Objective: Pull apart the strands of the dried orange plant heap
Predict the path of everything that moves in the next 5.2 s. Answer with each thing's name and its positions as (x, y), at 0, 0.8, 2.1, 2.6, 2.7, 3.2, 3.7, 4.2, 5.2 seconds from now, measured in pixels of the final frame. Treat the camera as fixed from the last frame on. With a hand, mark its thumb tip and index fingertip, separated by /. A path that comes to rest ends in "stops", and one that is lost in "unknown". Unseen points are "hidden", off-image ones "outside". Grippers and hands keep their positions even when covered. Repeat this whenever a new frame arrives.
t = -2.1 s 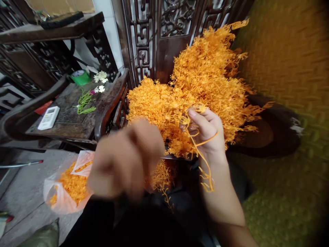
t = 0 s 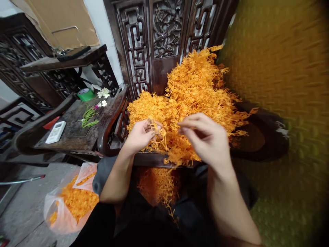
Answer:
thin orange plant stem: (162, 139) (163, 129) (146, 158) (140, 166) (142, 167) (151, 166) (126, 176) (110, 190) hidden
left hand: (166, 128)/(160, 129) (170, 125)/(161, 127) (158, 128)/(148, 145) (168, 138)/(152, 148) (169, 143)/(152, 151) (174, 143)/(155, 150) (156, 161)/(134, 170) (137, 181)/(117, 183) (165, 207)/(168, 198)
right hand: (184, 125)/(180, 123) (169, 129)/(163, 128) (216, 105)/(210, 116) (182, 117)/(165, 121) (175, 127)/(161, 131) (168, 122)/(172, 130) (178, 110)/(184, 116) (145, 84)/(145, 96) (164, 98)/(167, 83)

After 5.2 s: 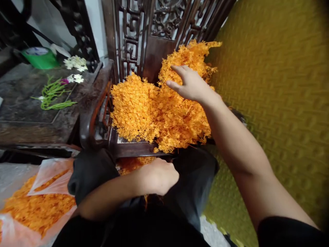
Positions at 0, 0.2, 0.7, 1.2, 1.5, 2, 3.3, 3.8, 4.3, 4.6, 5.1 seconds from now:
bushy orange plant sprig: hidden hidden hidden (201, 95) (210, 81) (214, 60) (199, 103) (201, 96) (211, 86) (212, 88) (221, 83)
left hand: (165, 195)/(166, 186) (176, 164)/(169, 153) (174, 138)/(169, 132) (198, 111)/(189, 90) (196, 114)/(192, 93) (197, 115)/(191, 98) (203, 85)/(197, 101) (196, 85)/(191, 99) unknown
right hand: (166, 85)/(168, 69) (187, 115)/(186, 102) (199, 121)/(202, 111) (201, 95)/(197, 91) (220, 67)/(216, 69) (239, 33)/(229, 44) (210, 105)/(200, 103) (214, 94)/(204, 94) (235, 79)/(226, 80) (223, 87)/(215, 80) (231, 82)/(221, 71)

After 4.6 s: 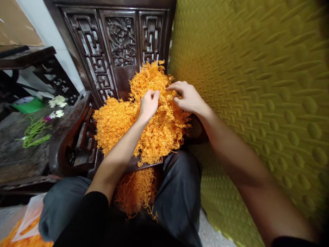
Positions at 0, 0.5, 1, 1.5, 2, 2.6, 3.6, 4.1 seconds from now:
bushy orange plant sprig: (164, 98) (169, 93) (164, 91) (184, 63) (162, 43) (102, 121) (125, 129) (130, 144)
left hand: (158, 90)/(158, 99) (169, 77)/(168, 86) (160, 79)/(159, 72) (166, 110)/(154, 93) (163, 118)/(149, 91) (112, 121)/(112, 124) (116, 126)/(97, 108) (129, 135)/(128, 123)
right hand: (172, 96)/(164, 92) (175, 91)/(165, 85) (169, 86)/(170, 90) (221, 0)/(209, 20) outside (108, 138)/(115, 128) (145, 108)/(148, 105) (125, 120)/(125, 135)

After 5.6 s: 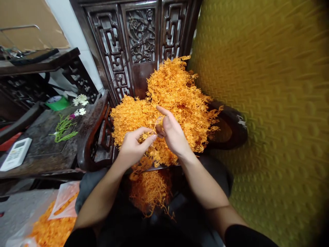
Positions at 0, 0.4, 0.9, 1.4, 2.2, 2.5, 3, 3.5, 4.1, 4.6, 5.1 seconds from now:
bushy orange plant sprig: (149, 150) (145, 146) (135, 144) (146, 151) (137, 151) (146, 150) (129, 153) (143, 144) (145, 144) (146, 175) (144, 178)
left hand: (156, 137)/(155, 135) (154, 142)/(149, 148) (142, 144)/(138, 151) (154, 154)/(151, 158) (149, 132)/(143, 129) (149, 130)/(148, 131) (132, 131)/(127, 132) (146, 125)/(143, 121) (143, 139)/(144, 121) (152, 135)/(148, 135) (134, 134)/(128, 137)
right hand: (163, 117)/(154, 110) (162, 120)/(156, 123) (177, 110)/(172, 108) (151, 139)/(147, 141) unknown

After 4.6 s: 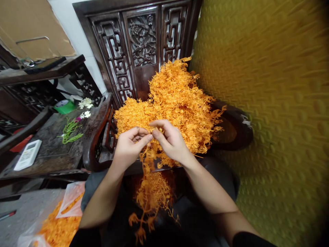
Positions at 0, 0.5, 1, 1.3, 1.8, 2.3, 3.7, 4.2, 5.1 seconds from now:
bushy orange plant sprig: (148, 175) (147, 177) (138, 145) (147, 155) (148, 150) (141, 154) (145, 144) (145, 147) (146, 153)
left hand: (155, 136)/(151, 136) (136, 135)/(131, 138) (141, 125)/(136, 127) (151, 142)/(150, 133) (153, 140)/(147, 132) (151, 144)/(144, 135) (144, 135)/(140, 132) (127, 134)/(135, 133) (149, 130)/(149, 134)
right hand: (152, 133)/(150, 128) (185, 108)/(186, 114) (141, 148)/(144, 150) (151, 135)/(153, 139) (150, 137)/(149, 127) (149, 141)/(147, 134) (155, 126)/(156, 130) unknown

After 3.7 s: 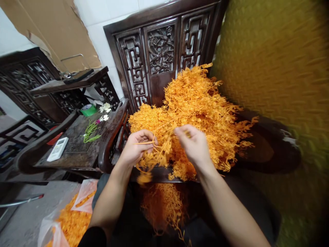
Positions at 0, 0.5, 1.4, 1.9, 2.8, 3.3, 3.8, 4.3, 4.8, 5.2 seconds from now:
bushy orange plant sprig: (157, 152) (157, 156) (158, 162) (160, 152) (172, 156) (167, 154) (163, 180) (167, 159) (149, 143) (163, 150)
left hand: (157, 143)/(152, 139) (140, 140)/(147, 139) (162, 138)/(162, 142) (159, 131)/(159, 131) (170, 144)/(166, 135) (163, 145)/(162, 144) (176, 181)/(176, 161) (170, 147)/(165, 151) (146, 127)/(145, 133) (154, 133)/(154, 136)

